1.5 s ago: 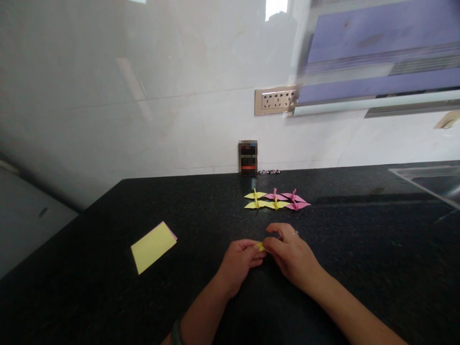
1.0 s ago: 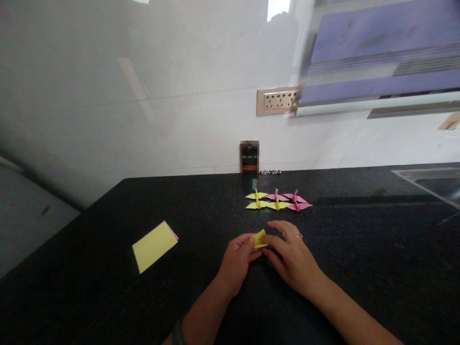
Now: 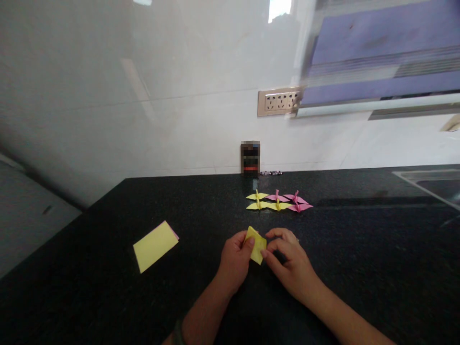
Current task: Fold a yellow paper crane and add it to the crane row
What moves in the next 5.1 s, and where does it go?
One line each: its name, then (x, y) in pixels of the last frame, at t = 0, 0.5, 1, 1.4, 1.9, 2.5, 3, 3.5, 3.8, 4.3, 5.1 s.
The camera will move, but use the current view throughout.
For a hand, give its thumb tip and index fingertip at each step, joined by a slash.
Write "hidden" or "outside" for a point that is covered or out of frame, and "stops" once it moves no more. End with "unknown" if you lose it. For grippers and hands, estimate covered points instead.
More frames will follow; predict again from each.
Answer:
partly folded yellow origami paper: (257, 244) (263, 254) (256, 245) (265, 254) (263, 251) (266, 249) (268, 251) stops
left hand: (256, 237)/(260, 235) (264, 246)/(269, 249) (258, 240)/(258, 242) (266, 250)/(268, 250) (262, 246)/(265, 251) (265, 248)/(261, 239) (264, 251)/(265, 242) (262, 241)/(270, 245) (258, 236)/(267, 246) (261, 240)/(268, 250) (261, 239)/(270, 244)
right hand: (268, 252)/(268, 256) (270, 248)/(267, 258) (267, 248)/(269, 251) (271, 247)/(267, 248) (270, 250)/(268, 238) (271, 243)/(269, 250) (271, 244)/(268, 250) (269, 245)/(266, 246) (271, 244)/(268, 247) (266, 247)/(267, 244) (270, 244)/(262, 239)

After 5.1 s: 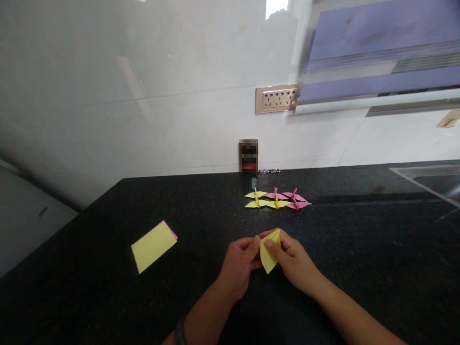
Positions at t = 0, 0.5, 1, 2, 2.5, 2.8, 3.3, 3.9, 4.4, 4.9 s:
partly folded yellow origami paper: (269, 251) (270, 251) (271, 253) (272, 261) (248, 234) (255, 240) (259, 239) (258, 242) stops
left hand: (260, 238)/(269, 242) (269, 246)/(270, 244) (268, 246)/(270, 245) (268, 254)/(271, 256) (250, 233)/(252, 234) (262, 246)/(253, 233) (263, 244)/(258, 242) (265, 243)/(264, 239) stops
right hand: (268, 242)/(261, 237) (268, 243)/(263, 241) (268, 244)/(267, 247) (269, 240)/(265, 245) (262, 258)/(266, 243) (266, 246)/(263, 244) (265, 244)/(262, 242) (266, 241)/(259, 241) (266, 240)/(258, 243) (266, 241)/(260, 246)

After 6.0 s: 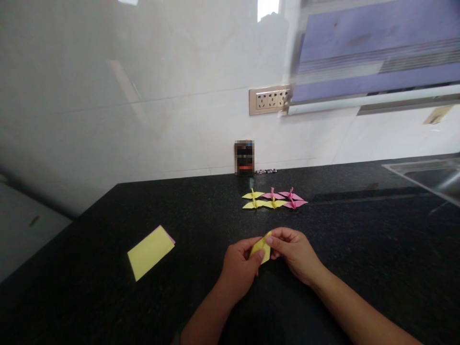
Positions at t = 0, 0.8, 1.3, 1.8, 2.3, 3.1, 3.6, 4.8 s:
left hand: (266, 251)/(267, 239) (265, 249)/(264, 242) (264, 250)/(264, 242) (263, 248)/(262, 242) (264, 251)/(264, 243) (266, 252)/(267, 249) (266, 250)/(268, 246) (266, 248)/(266, 249)
right hand: (267, 239)/(266, 240) (276, 227)/(272, 236) (266, 239)/(263, 242) (261, 247)/(263, 247) (261, 247)/(268, 254) (265, 244)/(261, 243) stops

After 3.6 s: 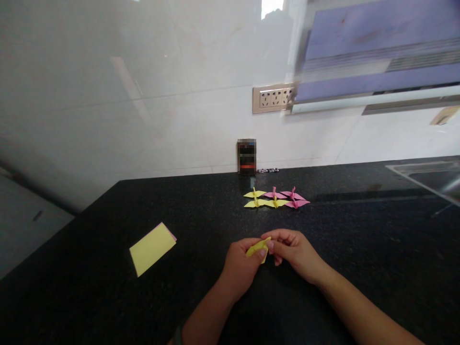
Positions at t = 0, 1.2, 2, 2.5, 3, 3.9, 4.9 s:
left hand: (268, 249)/(269, 245) (268, 247)/(267, 248) (267, 246)/(265, 249) (266, 246)/(264, 247) (264, 246)/(263, 244) (258, 239)/(259, 245) (261, 242)/(266, 247)
right hand: (268, 243)/(262, 240) (269, 245)/(263, 243) (268, 240)/(263, 243) (263, 247)/(264, 251) (271, 236)/(267, 239) (262, 248)/(267, 249) (268, 244)/(266, 244)

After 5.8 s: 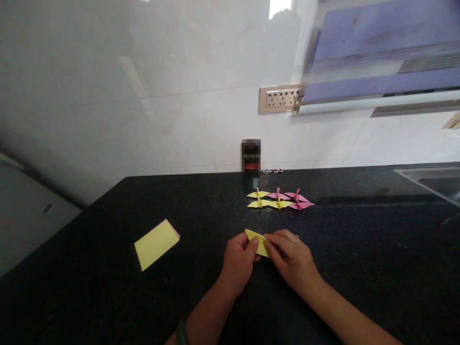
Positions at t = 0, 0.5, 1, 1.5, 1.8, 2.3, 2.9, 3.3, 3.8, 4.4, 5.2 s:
partly folded yellow origami paper: (258, 243) (254, 240) (258, 246) (262, 253) (261, 252) (254, 246) (265, 239) (266, 248) (266, 246) (267, 250) (267, 259)
left hand: (261, 238)/(265, 237) (255, 234)/(261, 236) (256, 234)/(262, 238) (262, 239)/(266, 250) (260, 237)/(264, 247) (252, 230)/(254, 241) (267, 246)/(264, 245) (266, 241)/(272, 251) (265, 241)/(268, 249) (267, 242)/(269, 251) (272, 248)/(270, 251)
right hand: (271, 246)/(263, 239) (269, 253)/(257, 239) (272, 238)/(268, 246) (263, 248)/(268, 261) (263, 255)/(270, 266) (272, 250)/(268, 262) (275, 235)/(275, 241) (273, 237)/(269, 237) (275, 234)/(270, 238) (270, 239)/(269, 242) (270, 241)/(274, 250)

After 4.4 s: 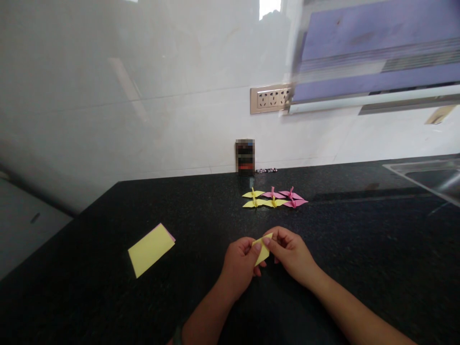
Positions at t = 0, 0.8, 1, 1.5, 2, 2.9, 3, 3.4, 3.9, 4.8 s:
partly folded yellow origami paper: (262, 250) (262, 258) (264, 257) (255, 236) (257, 246) (260, 249) (261, 248) (261, 239) stops
left hand: (262, 242)/(265, 251) (267, 248)/(266, 251) (268, 248)/(266, 253) (257, 241)/(248, 228) (250, 233)/(253, 239) (256, 237)/(267, 249) (262, 243)/(269, 248) (260, 244)/(265, 242) (260, 240)/(265, 236) (261, 242)/(266, 240)
right hand: (265, 238)/(264, 242) (265, 240)/(270, 249) (270, 233)/(275, 254) (270, 232)/(271, 241) (261, 249)/(263, 258) (263, 247)/(263, 247) (265, 242)/(266, 249) (270, 236)/(267, 246) (264, 242)/(262, 236) (272, 239)/(263, 237)

